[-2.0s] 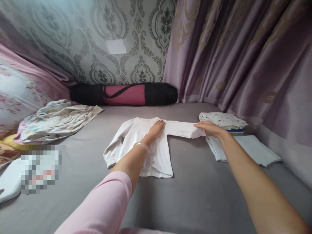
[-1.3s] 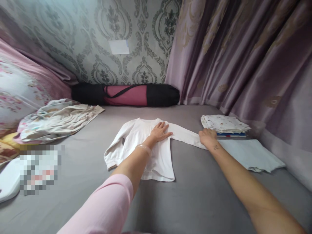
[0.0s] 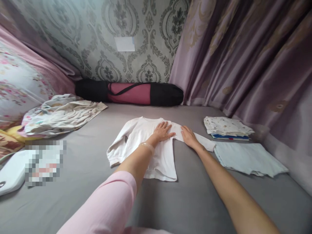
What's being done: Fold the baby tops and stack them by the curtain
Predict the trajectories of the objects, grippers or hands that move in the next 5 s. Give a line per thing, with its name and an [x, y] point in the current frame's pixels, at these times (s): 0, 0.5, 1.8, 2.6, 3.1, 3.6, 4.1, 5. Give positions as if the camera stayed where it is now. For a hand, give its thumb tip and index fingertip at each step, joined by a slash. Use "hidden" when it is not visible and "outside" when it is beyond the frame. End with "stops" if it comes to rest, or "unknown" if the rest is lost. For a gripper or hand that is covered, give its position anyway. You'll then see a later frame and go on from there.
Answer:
left hand: [175, 134]/[171, 125] [171, 132]/[168, 124] [116, 156]/[114, 156] [86, 139]/[83, 140] [83, 127]/[83, 128] [87, 129]/[84, 127] [129, 126]/[131, 122] [92, 130]/[87, 126]
right hand: [183, 132]/[181, 127] [194, 133]/[191, 130] [134, 123]/[134, 122] [132, 125]/[134, 121] stops

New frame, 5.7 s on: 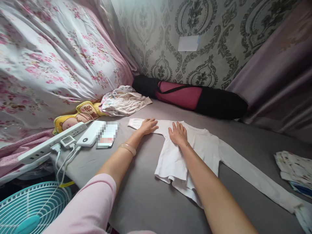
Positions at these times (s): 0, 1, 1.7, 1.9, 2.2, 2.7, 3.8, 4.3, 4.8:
left hand: [158, 128]/[157, 123] [157, 130]/[155, 121] [160, 178]/[157, 162] [160, 177]/[159, 166] [162, 166]/[159, 167] [163, 166]/[160, 160] [149, 168]/[158, 169] [157, 173]/[169, 174] [152, 172]/[155, 175]
right hand: [170, 128]/[173, 123] [204, 153]/[201, 145] [218, 219]/[215, 204] [218, 214]/[214, 204] [217, 211]/[214, 206] [217, 209]/[213, 200] [235, 221]/[220, 218] [223, 213]/[208, 201] [222, 214]/[213, 207]

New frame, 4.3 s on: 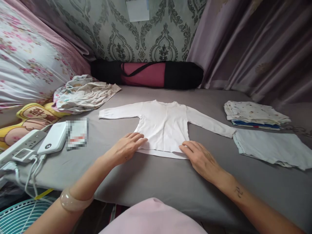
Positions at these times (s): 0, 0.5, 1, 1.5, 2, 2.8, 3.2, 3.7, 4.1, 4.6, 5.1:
left hand: [136, 147]/[147, 144] [132, 147]/[135, 149] [195, 162]/[193, 158] [197, 156]/[193, 158] [200, 162]/[195, 162] [189, 152]/[191, 152] [143, 121]/[145, 123] [138, 132]/[137, 132] [135, 132]/[135, 130] [134, 125]/[133, 128] [138, 116]/[137, 120]
right hand: [190, 153]/[180, 151] [189, 154]/[183, 153] [192, 123]/[190, 121] [194, 119]/[191, 120] [191, 116]/[187, 118] [170, 137]/[167, 125] [178, 162]/[170, 147] [161, 118]/[159, 114] [156, 124]/[157, 116] [146, 157]/[141, 144] [132, 148]/[132, 143]

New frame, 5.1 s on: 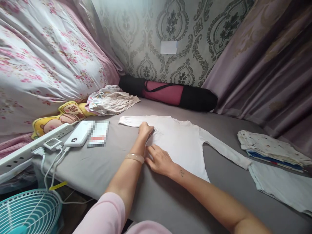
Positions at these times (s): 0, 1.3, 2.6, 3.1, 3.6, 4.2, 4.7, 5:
left hand: [153, 128]/[152, 132] [154, 149]/[156, 140] [152, 142]/[157, 140] [167, 161]/[165, 145] [163, 162]/[163, 145] [165, 163]/[164, 147] [183, 143]/[182, 140] [197, 136]/[199, 130]
right hand: [147, 158]/[146, 153] [162, 128]/[165, 122] [161, 148]/[156, 150] [180, 160]/[178, 149] [195, 183]/[188, 167] [240, 157]/[235, 155] [244, 151]/[243, 151] [250, 133]/[251, 132]

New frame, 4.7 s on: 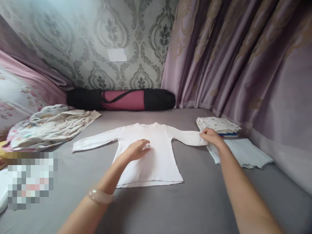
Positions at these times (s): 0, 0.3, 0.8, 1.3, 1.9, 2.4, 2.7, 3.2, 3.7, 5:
left hand: [150, 148]/[151, 144] [163, 135]/[165, 129] [170, 138]/[167, 127] [171, 141]/[168, 126] [166, 131]/[163, 125] [134, 123]/[141, 128] [139, 124]/[141, 128] [135, 132]/[135, 124] [133, 132]/[137, 128] [143, 133]/[143, 128]
right hand: [201, 135]/[200, 135] [199, 120]/[200, 119] unknown

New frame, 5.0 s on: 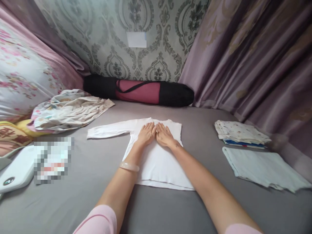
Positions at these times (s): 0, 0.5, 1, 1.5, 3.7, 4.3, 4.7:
left hand: [156, 129]/[156, 124] [156, 130]/[154, 124] [154, 130]/[152, 124] [154, 130]/[152, 124] [91, 121]/[91, 121] [123, 98]/[125, 100] [141, 105]/[142, 109]
right hand: [155, 133]/[157, 125] [168, 132]/[173, 125] unknown

